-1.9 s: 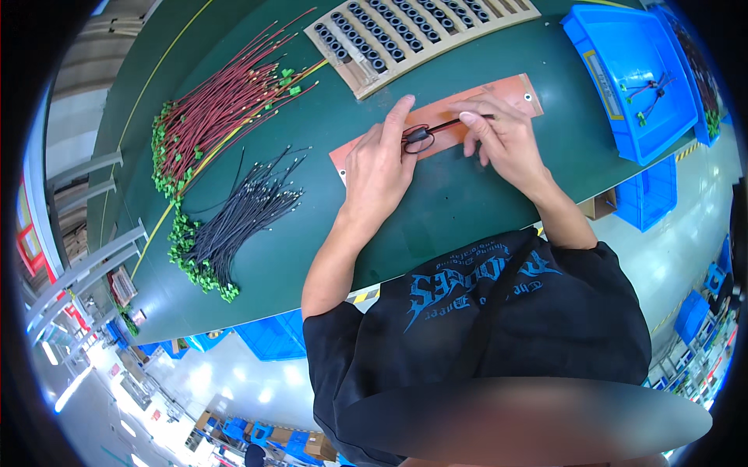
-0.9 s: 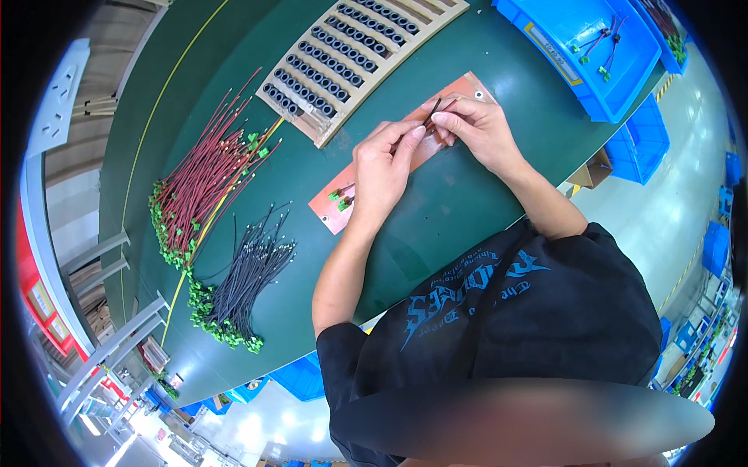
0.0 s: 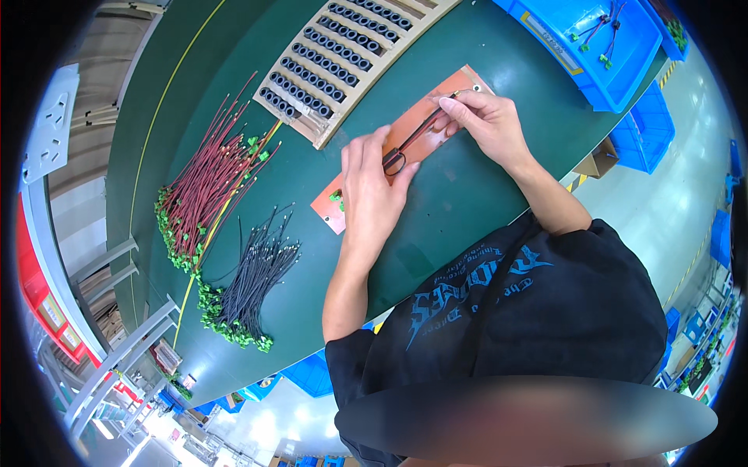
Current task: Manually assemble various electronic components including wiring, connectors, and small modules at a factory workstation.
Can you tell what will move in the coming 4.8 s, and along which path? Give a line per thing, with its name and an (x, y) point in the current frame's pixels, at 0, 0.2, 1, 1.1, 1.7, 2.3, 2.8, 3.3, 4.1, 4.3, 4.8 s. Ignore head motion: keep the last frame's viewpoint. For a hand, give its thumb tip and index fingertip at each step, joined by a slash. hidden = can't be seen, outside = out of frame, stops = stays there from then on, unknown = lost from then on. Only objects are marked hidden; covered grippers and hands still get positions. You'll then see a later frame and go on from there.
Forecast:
red and black wire assembly with ferrite core: (393, 160) (394, 161) (397, 154) (396, 155) (401, 152) (413, 139) stops
left hand: (411, 167)/(388, 130) (400, 167)/(387, 151) (402, 158)/(392, 147) (401, 159)/(392, 147) (407, 154)/(398, 142) (417, 144)/(411, 133) (421, 140)/(414, 126) (365, 176)/(363, 168) (419, 151)/(409, 134) (422, 140)/(414, 126) (420, 141)/(411, 130)
right hand: (446, 103)/(434, 106) (446, 105)/(439, 107) (446, 101)/(443, 106) (450, 95)/(443, 104) (442, 104)/(440, 111) (444, 100)/(444, 109) (452, 100)/(461, 99) stops

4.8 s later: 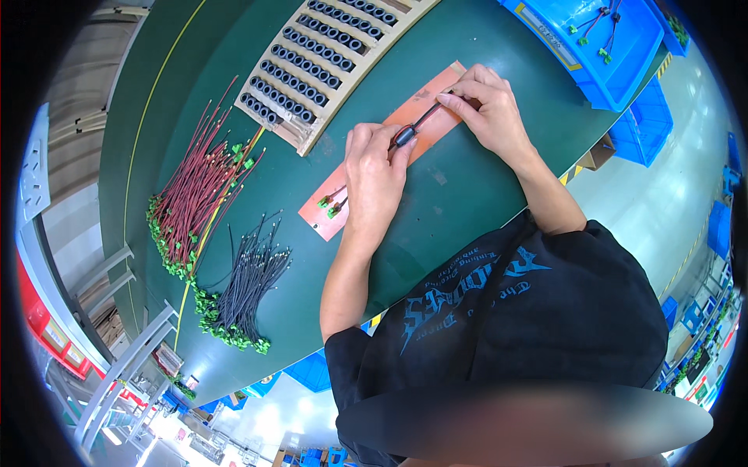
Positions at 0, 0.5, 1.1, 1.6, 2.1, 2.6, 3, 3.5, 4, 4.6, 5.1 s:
red and black wire assembly with ferrite core: (404, 135) (405, 137) (415, 119) (399, 138) (399, 136) (425, 103) (424, 97) (424, 115) (402, 138) (405, 135) (407, 135)
left hand: (409, 142)/(400, 130) (410, 140)/(404, 132) (425, 113)/(414, 89) (447, 102)/(442, 98) (446, 90)/(441, 91) (437, 95)/(435, 100) (440, 97)/(432, 106) (438, 95)/(432, 109) (437, 97)/(434, 104) (436, 96)/(430, 94) (409, 142)/(403, 128)
right hand: (443, 100)/(452, 97) (445, 97)/(457, 97) (454, 86)/(465, 88) (449, 90)/(462, 92) (447, 83)/(454, 84) (445, 81)/(449, 81) (444, 80)/(449, 83) (441, 84)/(444, 84) (442, 84)/(451, 85) (441, 82)/(454, 84) (439, 78)/(452, 80)

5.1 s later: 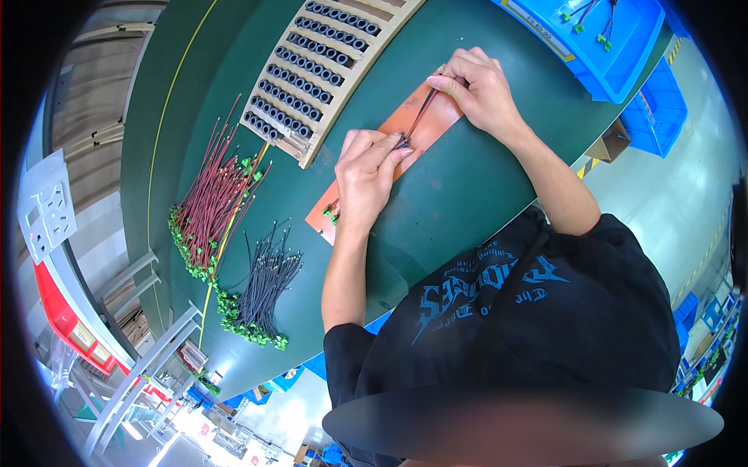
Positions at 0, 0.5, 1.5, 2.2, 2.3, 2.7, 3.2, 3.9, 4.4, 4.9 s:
red and black wire assembly with ferrite core: (402, 141) (398, 145) (381, 143) (353, 117) (354, 117) (357, 126) (363, 121) (391, 67) (396, 61) (395, 62)
left hand: (404, 149)/(397, 135) (406, 146)/(396, 134) (384, 156)/(381, 130) (345, 168)/(350, 156) (348, 170)/(362, 161) (359, 162)/(375, 155) (361, 161)/(388, 161) (397, 179)/(417, 185) (399, 179)/(421, 184) (373, 180)/(380, 165)
right hand: (430, 82)/(445, 83) (430, 93)/(438, 86) (394, 90)/(381, 101) (353, 90)/(340, 101) (355, 89)/(343, 103) (353, 97)/(347, 114) (360, 94)/(353, 107) (395, 43)/(381, 52) stops

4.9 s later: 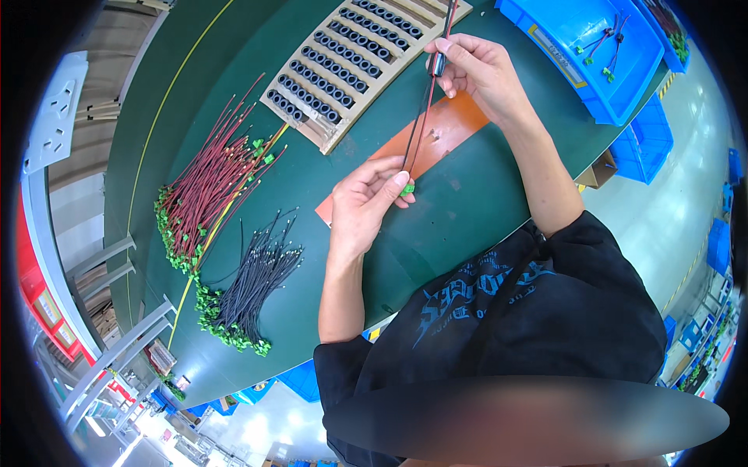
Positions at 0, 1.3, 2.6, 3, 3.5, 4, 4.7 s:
red and black wire assembly with ferrite core: (437, 64) (426, 90) (404, 131) (409, 125) (405, 123) (399, 132) (658, 51)
left hand: (398, 175)/(404, 162) (428, 200)/(421, 199) (415, 182)/(412, 173) (415, 179)/(414, 170) (404, 170)/(412, 161) (400, 174)/(412, 163) (450, 212)/(448, 181)
right hand: (444, 43)/(428, 52) (430, 64)/(411, 74) (400, 108)/(390, 120) (404, 100)/(394, 113) (407, 97)/(393, 109) (408, 106)/(384, 117) unknown

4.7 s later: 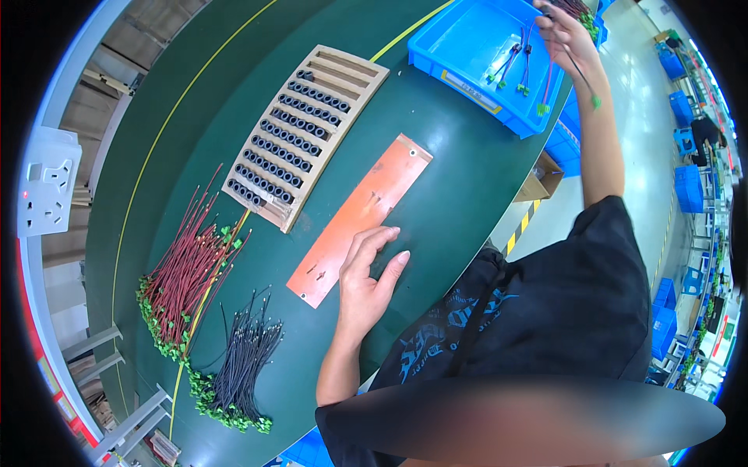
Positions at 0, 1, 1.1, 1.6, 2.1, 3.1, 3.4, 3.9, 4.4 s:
black wire with green connector: hidden hidden hidden hidden (202, 310) (320, 256) (367, 231) (364, 222) (370, 246)
red wire with green connector: hidden hidden hidden hidden (215, 287) (331, 232) (373, 219) (368, 219) (369, 237)
black cylindrical ferrite core: (306, 76) hidden hidden hidden (336, 40) hidden hidden hidden hidden
left hand: (405, 257)/(395, 230) (353, 300)/(348, 291) (324, 325)/(315, 317) (203, 356)/(202, 346) (206, 319)/(203, 315) (329, 288)/(348, 298) (337, 297)/(353, 291) (319, 300)/(311, 289) (317, 299)/(307, 289)
right hand: (557, 1)/(562, 12) (339, 50)/(334, 42) (350, 43)/(345, 35) (327, 43)/(326, 37) (351, 29)/(345, 30) (315, 277)/(304, 277) (372, 183)/(374, 202) (375, 194)/(373, 203) (382, 198)/(386, 209)

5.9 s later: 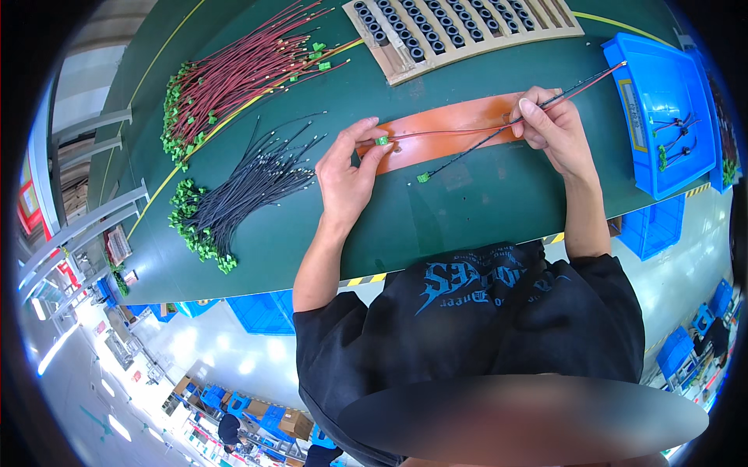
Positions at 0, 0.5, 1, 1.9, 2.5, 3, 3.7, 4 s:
black wire with green connector: (503, 130) (505, 126) (503, 127) (495, 122) (504, 124) (504, 123) (513, 124) (519, 119)
red wire with green connector: (491, 128) (491, 123) (492, 127) (494, 122) (494, 109) (502, 113) (516, 114) (519, 110)
left hand: (383, 145)/(375, 120) (387, 144)/(376, 125) (422, 189)/(417, 172) (390, 162)/(384, 149) (395, 157)/(386, 133) (398, 158)/(388, 132) (489, 126)/(487, 132) (496, 121)/(494, 124)
right hand: (524, 101)/(522, 121) (524, 100)/(522, 120) (519, 104)/(518, 122) (521, 105)/(520, 122) (557, 104)/(541, 101) (567, 99)/(548, 95) (568, 101)/(548, 94) (569, 96)/(548, 86)

